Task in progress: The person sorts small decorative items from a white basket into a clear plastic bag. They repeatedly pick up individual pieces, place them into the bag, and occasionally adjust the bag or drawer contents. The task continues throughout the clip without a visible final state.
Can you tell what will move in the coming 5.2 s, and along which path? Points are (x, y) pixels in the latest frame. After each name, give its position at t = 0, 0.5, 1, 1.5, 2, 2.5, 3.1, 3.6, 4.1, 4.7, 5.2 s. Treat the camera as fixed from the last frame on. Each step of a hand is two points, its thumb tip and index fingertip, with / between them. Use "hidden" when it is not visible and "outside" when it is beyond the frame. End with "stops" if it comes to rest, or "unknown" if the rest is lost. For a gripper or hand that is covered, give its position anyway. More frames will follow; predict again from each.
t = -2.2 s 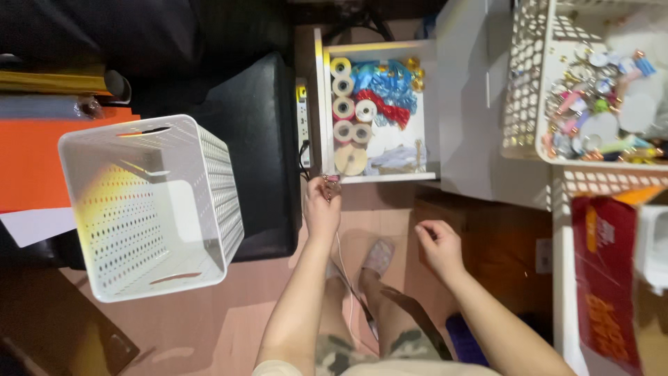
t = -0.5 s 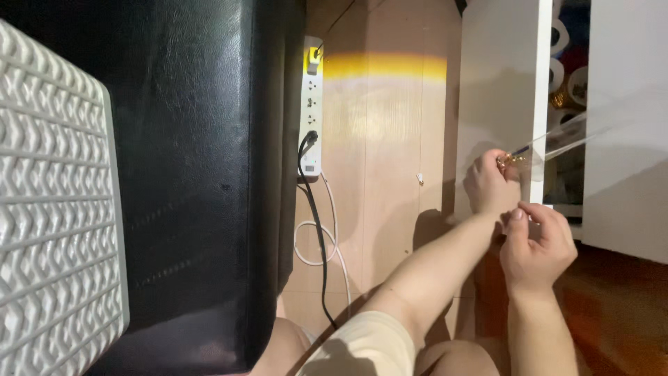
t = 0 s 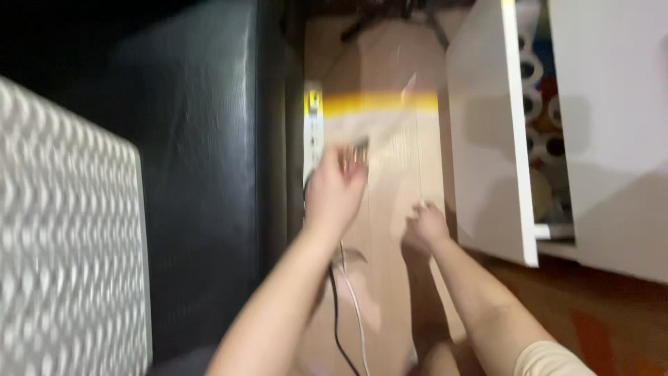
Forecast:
clear plastic bag of tassels: (367, 144) (387, 150) (414, 161) (397, 157) (376, 152) (351, 139) (354, 140) hidden hidden hidden hidden
white drawer with ribbon rolls: (541, 136) (541, 136) (541, 136) (527, 124) (480, 141) (417, 114) (497, 32) stops
white tassel: (422, 204) (441, 180) (504, 102) (385, 165) (374, 148) hidden hidden hidden hidden hidden hidden
left hand: (362, 165)/(349, 160) (380, 170)/(368, 158) (404, 194)/(382, 174) (389, 186)/(369, 168) (381, 169)/(362, 152) (364, 144)/(345, 129) (414, 162)/(373, 141) unknown
right hand: (415, 215)/(416, 209) (411, 181)/(412, 183) (496, 116)/(510, 111) (490, 161)/(515, 171) (425, 175)/(444, 185) (340, 181)/(355, 186) unknown

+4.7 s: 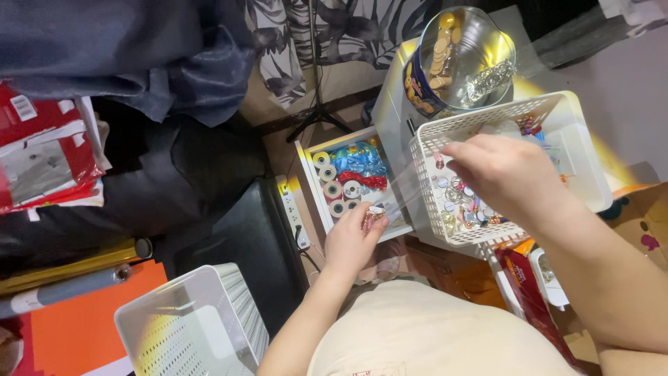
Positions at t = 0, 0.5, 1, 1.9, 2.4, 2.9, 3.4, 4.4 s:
clear plastic bag of tassels: (388, 203) (395, 194) (421, 197) (368, 206) (384, 198) (379, 200) (374, 205) (366, 206)
clear packet of silver rings: hidden hidden hidden hidden (541, 138) (553, 190) (510, 95) (474, 88)
white tassel: (376, 210) (380, 207) (398, 208) (363, 216) (377, 212) (372, 211) (368, 215) (360, 216)
green tassel: hidden (466, 136) (417, 200) (367, 201) (382, 197) (377, 197) (374, 202) (366, 204)
left hand: (384, 219)/(372, 206) (389, 217)/(379, 209) (400, 218)/(399, 201) (370, 221)/(367, 213) (385, 216)/(383, 208) (379, 216)/(376, 210) (376, 220)/(374, 216) (368, 220)/(366, 211)
right hand: (457, 158)/(449, 152) (471, 127)/(479, 124) (500, 150)/(483, 144) (504, 165)/(508, 147) (520, 151)/(546, 107) (545, 178)/(567, 178) (530, 85)/(532, 78) (514, 132)/(512, 127)

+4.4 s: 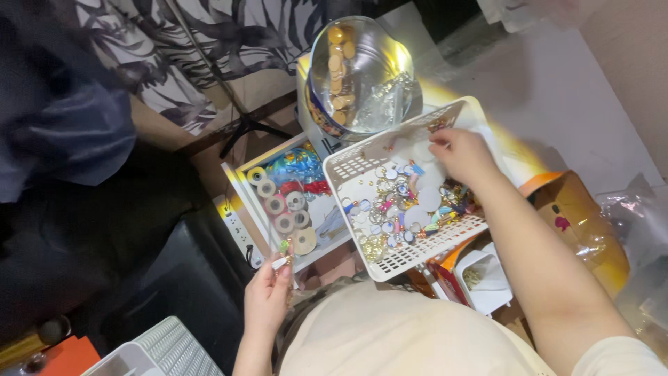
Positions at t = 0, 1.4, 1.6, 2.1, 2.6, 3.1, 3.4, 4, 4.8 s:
clear plastic bag of tassels: (286, 249) (331, 245) (338, 240) (351, 238) (369, 253) (393, 250) (386, 242) (363, 241) (325, 247)
white tassel: (280, 262) (321, 259) (327, 254) (336, 259) hidden hidden hidden hidden hidden
green tassel: (285, 247) (331, 245) (338, 239) (348, 242) (373, 252) (392, 242) hidden hidden hidden
brown tassel: hidden (455, 183) (468, 180) (409, 196) (382, 225) (385, 234) (380, 217) (361, 226) hidden
left hand: (287, 268)/(288, 252) (332, 268)/(320, 248) (339, 264)/(325, 242) (346, 270)/(333, 251) (367, 286)/(352, 239) (382, 285)/(377, 233) (383, 272)/(368, 223) (367, 274)/(354, 238) (335, 273)/(312, 232)
right hand: (432, 147)/(431, 139) (462, 181)/(449, 165) (471, 177)/(465, 165) (420, 195)/(414, 185) (462, 186)/(447, 175) (510, 194)/(489, 186) (510, 183)/(560, 107) (445, 178)/(425, 181) (438, 168)/(436, 157)

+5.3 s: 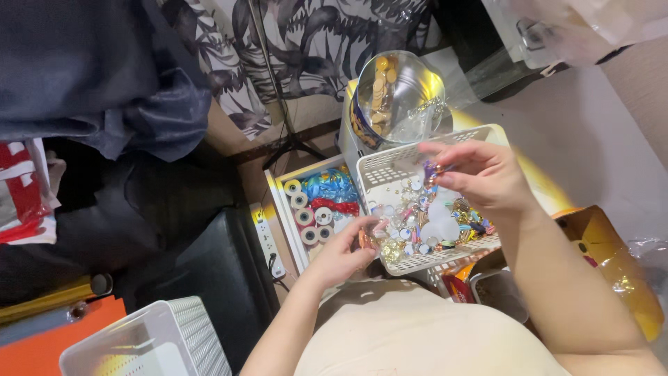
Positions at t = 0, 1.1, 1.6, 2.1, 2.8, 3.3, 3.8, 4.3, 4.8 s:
clear plastic bag of tassels: (380, 225) (391, 231) (390, 227) (390, 228) (348, 221) (358, 218) (371, 216) (381, 219) (379, 220)
purple tassel: (429, 170) (451, 168) (418, 198) (398, 223) hidden hidden hidden hidden hidden
light green tassel: hidden hidden (454, 177) (410, 209) (349, 209) (361, 208) (374, 207) (382, 215) (381, 215)
lavender tassel: hidden hidden hidden hidden hidden (464, 186) (458, 180) (438, 169) (424, 183)
left hand: (372, 254)/(378, 219) (370, 261)/(384, 233) (370, 251)/(382, 226) (374, 251)/(383, 223) (357, 247)/(353, 217) (360, 238)/(362, 216) (370, 238)/(366, 215) (373, 246)/(370, 222) (373, 247)/(370, 223)
right hand: (433, 180)/(440, 165) (453, 175)/(454, 174) (466, 176)/(460, 168) (450, 191)/(446, 187) (454, 190)/(458, 183) (457, 194)/(456, 185) (459, 190)/(459, 174) (446, 169)/(454, 156) (433, 169)/(434, 169)

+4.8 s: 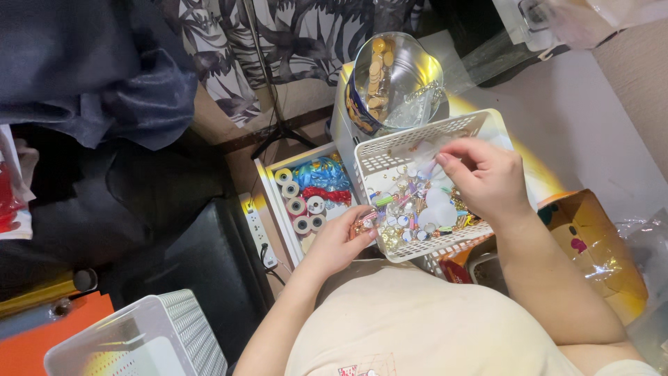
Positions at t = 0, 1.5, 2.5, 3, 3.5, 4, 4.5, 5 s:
clear plastic bag of tassels: (382, 206) (395, 210) (385, 205) (343, 209) (362, 200) (379, 197) (381, 199) (385, 196)
light green tassel: (383, 201) (394, 207) (378, 198) (334, 204) (355, 196) (360, 197) (365, 198) (369, 199)
blue tassel: (435, 172) (435, 172) (435, 172) (435, 172) (440, 157) (446, 142) (440, 151) (446, 129)
left hand: (375, 233)/(372, 209) (396, 232)/(395, 211) (394, 236)/(387, 197) (355, 220)/(356, 204) (359, 218)/(352, 183) (369, 218)/(367, 184) (366, 223)/(367, 193) (373, 223)/(365, 188)
right hand: (439, 152)/(439, 152) (444, 184)/(441, 176) (473, 159)/(462, 160) (424, 186)/(427, 181) (433, 181)/(431, 176) (446, 147)/(454, 139) (443, 156)/(447, 151) (460, 128)/(466, 123)

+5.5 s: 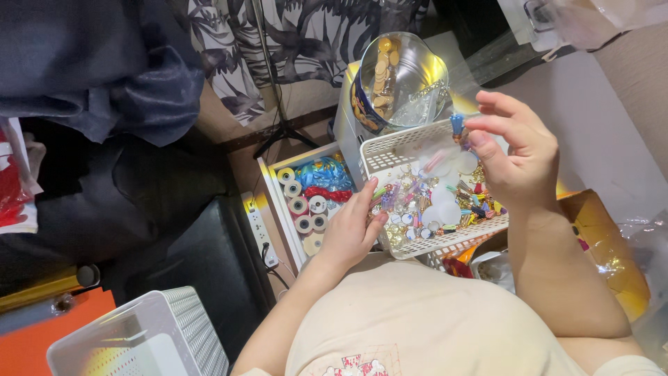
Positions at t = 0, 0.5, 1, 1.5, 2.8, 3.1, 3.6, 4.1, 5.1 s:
clear plastic bag of tassels: (395, 189) (399, 191) (401, 189) (399, 191) (380, 193) (350, 198) (350, 201) (350, 200) (373, 199)
light green tassel: (379, 192) (382, 195) (383, 193) (380, 194) (365, 192) (340, 197) (341, 200) (340, 199) hidden
blue tassel: (457, 125) (465, 124) (462, 142) (486, 128) (391, 188) (362, 189) (364, 192) (362, 193) (379, 189)
pink tassel: (433, 161) (408, 193) (408, 192) hidden hidden hidden hidden hidden hidden
violet tassel: hidden hidden hidden hidden hidden hidden hidden (440, 163) (381, 179)
left hand: (383, 216)/(374, 182) (382, 219)/(377, 187) (382, 219)/(380, 188) (380, 216)/(376, 187) (373, 219)/(364, 174) (350, 222)/(337, 180) (353, 224)/(335, 183) (347, 226)/(334, 188) (385, 224)/(367, 187)
right hand: (477, 131)/(470, 123) (471, 141)/(461, 136) (476, 143)/(465, 135) (496, 134)/(487, 133) (504, 151)/(500, 138) (414, 202)/(423, 202) (410, 183)/(413, 182) (445, 166)/(442, 153) (465, 147)/(457, 145)

